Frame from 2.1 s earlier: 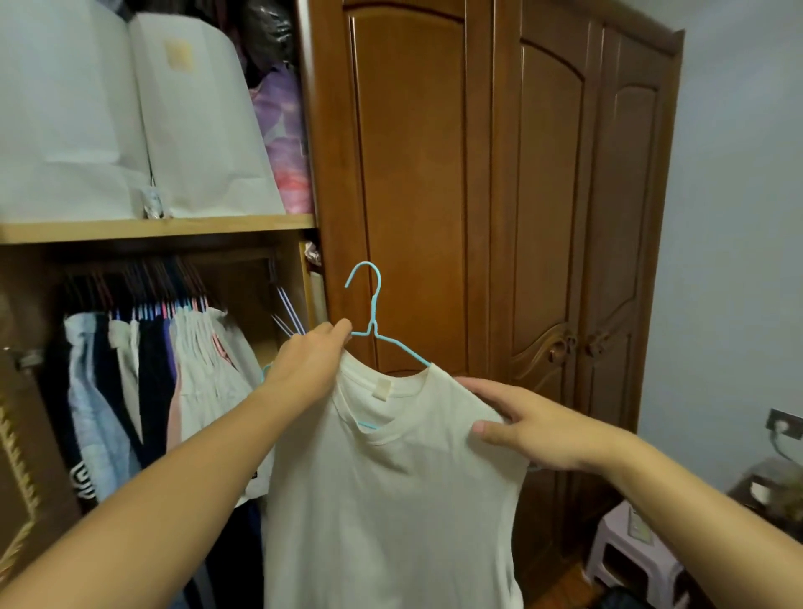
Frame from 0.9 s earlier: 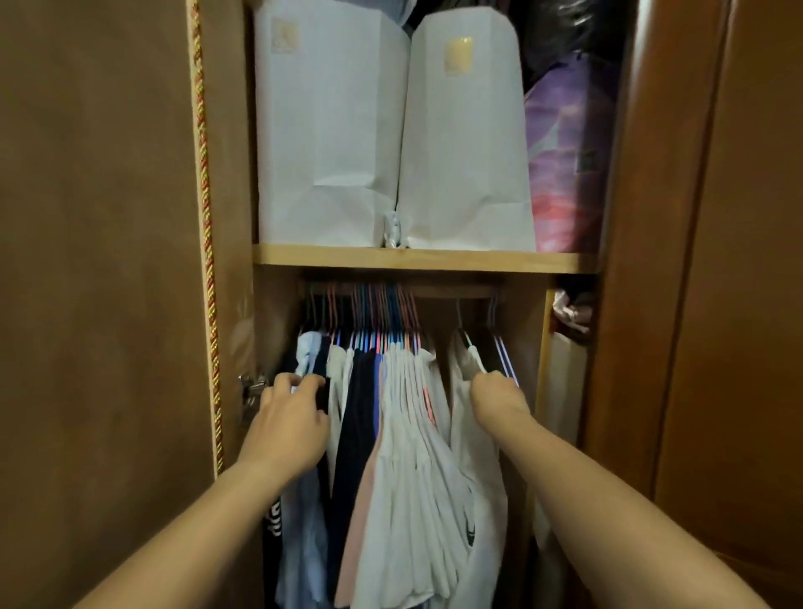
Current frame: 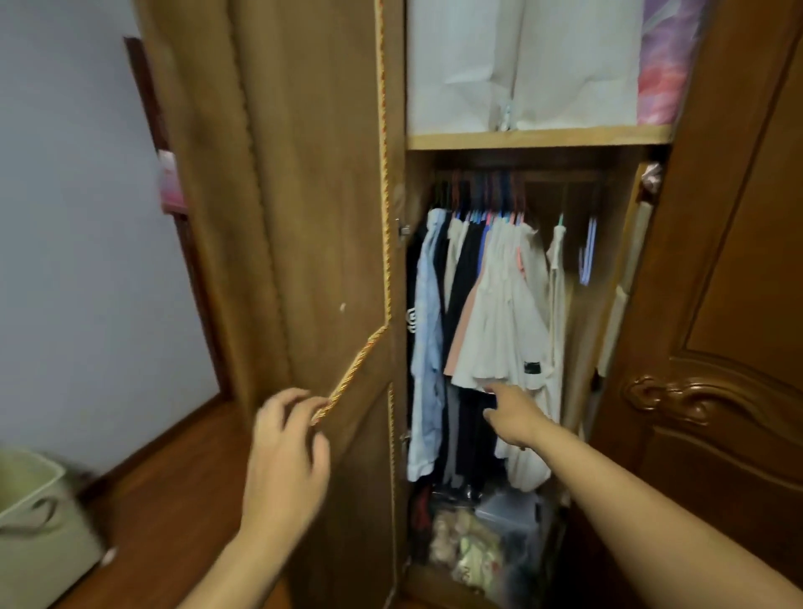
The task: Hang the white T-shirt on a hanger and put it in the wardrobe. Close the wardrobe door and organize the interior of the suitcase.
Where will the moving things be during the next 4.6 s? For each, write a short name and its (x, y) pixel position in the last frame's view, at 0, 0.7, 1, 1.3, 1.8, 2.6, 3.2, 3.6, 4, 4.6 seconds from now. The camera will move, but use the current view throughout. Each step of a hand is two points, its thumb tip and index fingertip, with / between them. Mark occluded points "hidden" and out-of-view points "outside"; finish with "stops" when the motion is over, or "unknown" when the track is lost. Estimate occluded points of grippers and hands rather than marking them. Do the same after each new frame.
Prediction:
brown wooden wardrobe door: (295, 289) (498, 333) (525, 304) (510, 291) (493, 576) stops
left hand: (313, 434)/(320, 404) (513, 434)/(494, 384) (573, 379)/(589, 330) (561, 365)/(584, 315) outside outside outside outside (184, 608)/outside (270, 575)/(278, 592)
right hand: (490, 410)/(487, 385) (605, 469)/(598, 445) (669, 483)/(666, 461) (631, 434)/(640, 421) outside outside outside outside outside outside

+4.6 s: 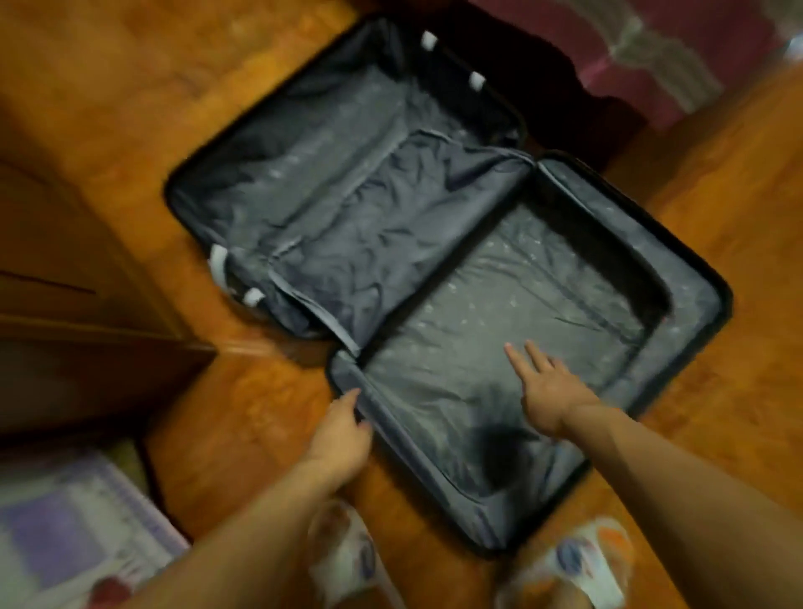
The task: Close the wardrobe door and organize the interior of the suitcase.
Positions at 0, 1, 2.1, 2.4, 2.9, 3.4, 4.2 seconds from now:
black hard-shell suitcase: (433, 270) (433, 299) (394, 292) (421, 290) (473, 279) (506, 236) (361, 183)
left hand: (366, 421)/(359, 391) (428, 427)/(455, 432) (335, 326)/(340, 303) (441, 340)/(460, 332) (527, 386)/(539, 372) (498, 273)/(503, 254) (344, 227)/(345, 208)
right hand: (530, 399)/(510, 341) (591, 288)/(600, 277) (363, 362)/(363, 357) (485, 479)/(489, 462) (649, 350)/(650, 343) (623, 203)/(613, 198) (462, 110)/(473, 69)

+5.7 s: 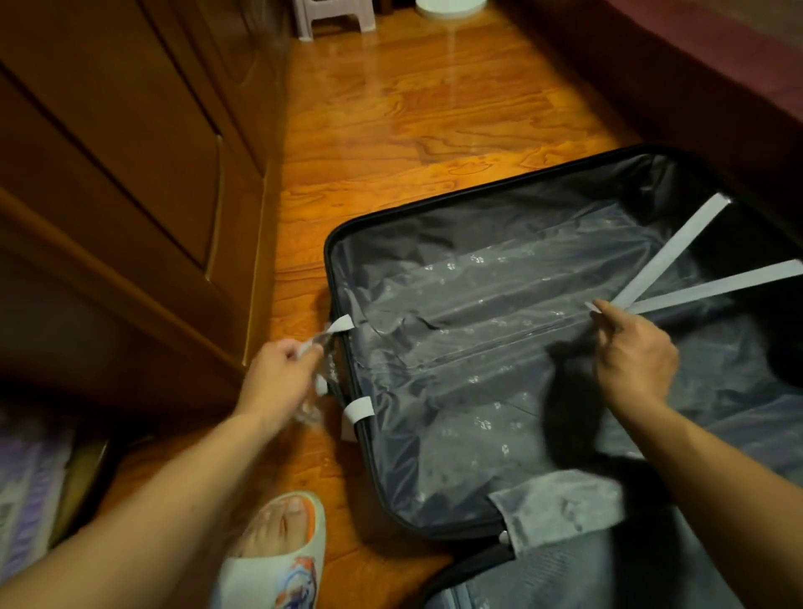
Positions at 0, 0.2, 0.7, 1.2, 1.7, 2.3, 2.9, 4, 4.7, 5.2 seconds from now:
black hard-shell suitcase: (552, 377) (566, 374) (587, 382) (557, 349) (554, 330) (554, 337) (553, 339) (619, 388) outside hidden
left hand: (319, 347)/(316, 370) (366, 286)/(377, 294) (572, 228)/(557, 246) (562, 272)/(565, 278) (584, 266)/(556, 247) (568, 277)/(569, 264) (555, 288)/(564, 267) (378, 249)/(359, 199) (267, 106)/(272, 58) unknown
right hand: (599, 317)/(597, 306) (614, 327)/(609, 304) (652, 299)/(650, 286) (610, 271)/(610, 262) (602, 266)/(597, 251) (599, 276)/(590, 262) (598, 278)/(594, 267) (579, 373)/(587, 348) outside unknown

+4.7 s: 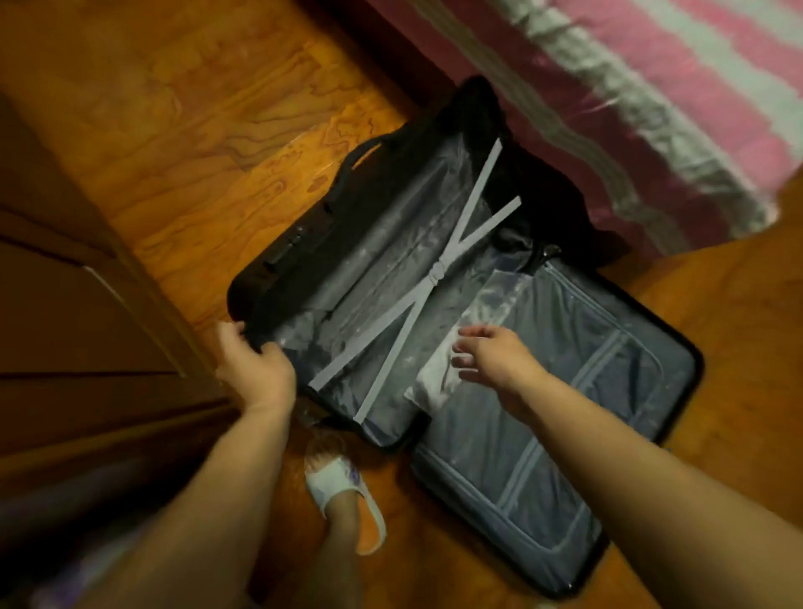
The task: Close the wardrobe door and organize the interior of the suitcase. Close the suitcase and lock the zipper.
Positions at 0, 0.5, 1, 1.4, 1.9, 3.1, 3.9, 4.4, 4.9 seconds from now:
black hard-shell suitcase: (464, 326) (640, 471) (662, 506) (647, 474) (587, 450) (605, 464) outside outside outside
left hand: (269, 346)/(253, 323) outside outside outside/(462, 600) (428, 504)/(434, 486) (443, 571)/(447, 566) outside outside outside
right hand: (459, 346)/(456, 336) (569, 535)/(581, 550) outside (697, 605)/(694, 603) (487, 462)/(483, 438) (591, 595)/(602, 578) outside outside outside

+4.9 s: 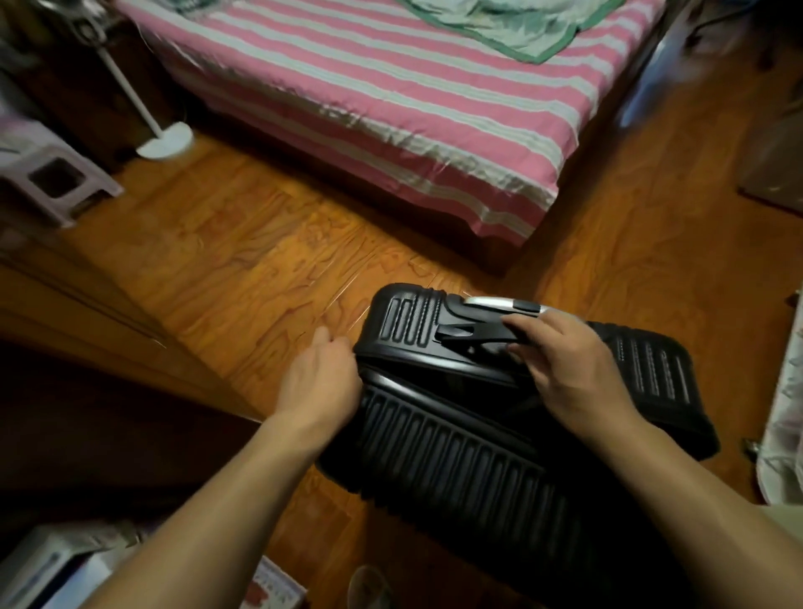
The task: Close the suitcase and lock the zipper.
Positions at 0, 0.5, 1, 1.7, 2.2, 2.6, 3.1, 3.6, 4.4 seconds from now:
black hard-shell suitcase: (514, 421) (518, 437) (523, 438) (538, 394) (528, 399) (532, 416) (496, 411) (503, 384) (373, 313)
left hand: (339, 358)/(348, 365) (362, 337)/(368, 354) (369, 341)/(366, 365) (391, 324)/(390, 339) (396, 306)/(391, 322) (403, 311)/(402, 327) (511, 385)/(503, 409) (580, 429)/(572, 454) (280, 195)/(281, 219)
right hand: (511, 347)/(506, 316) (586, 442)/(632, 376) (539, 493)/(557, 503) (552, 389)/(591, 337) (550, 395)/(583, 355) (574, 355)/(580, 354) (694, 425)/(679, 430) (602, 544)/(604, 486) (466, 343)/(465, 338)

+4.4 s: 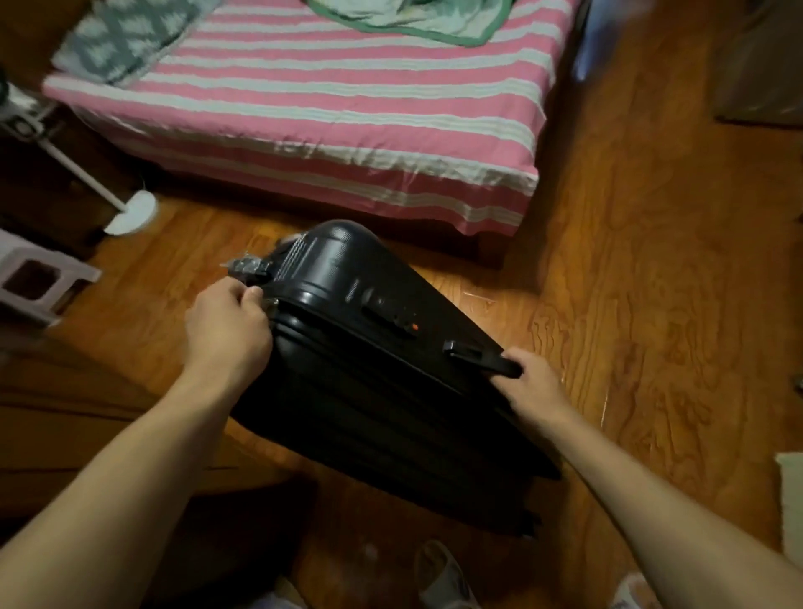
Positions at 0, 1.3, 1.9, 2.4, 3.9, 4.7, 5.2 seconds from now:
black hard-shell suitcase: (383, 377) (481, 411) (465, 404) (554, 408) (510, 410) (554, 359) (406, 349)
left hand: (250, 281)/(258, 305) (330, 391)/(331, 399) (446, 483)/(442, 428) (652, 399)/(653, 339) (613, 490)/(599, 436) (588, 352)/(579, 349) (339, 336)/(314, 304)
right hand: (489, 376)/(487, 372) (492, 374)/(495, 355) (649, 402)/(657, 392) (682, 496)/(674, 455) (707, 469)/(707, 472) (715, 404)/(671, 424) (273, 209)/(263, 270)

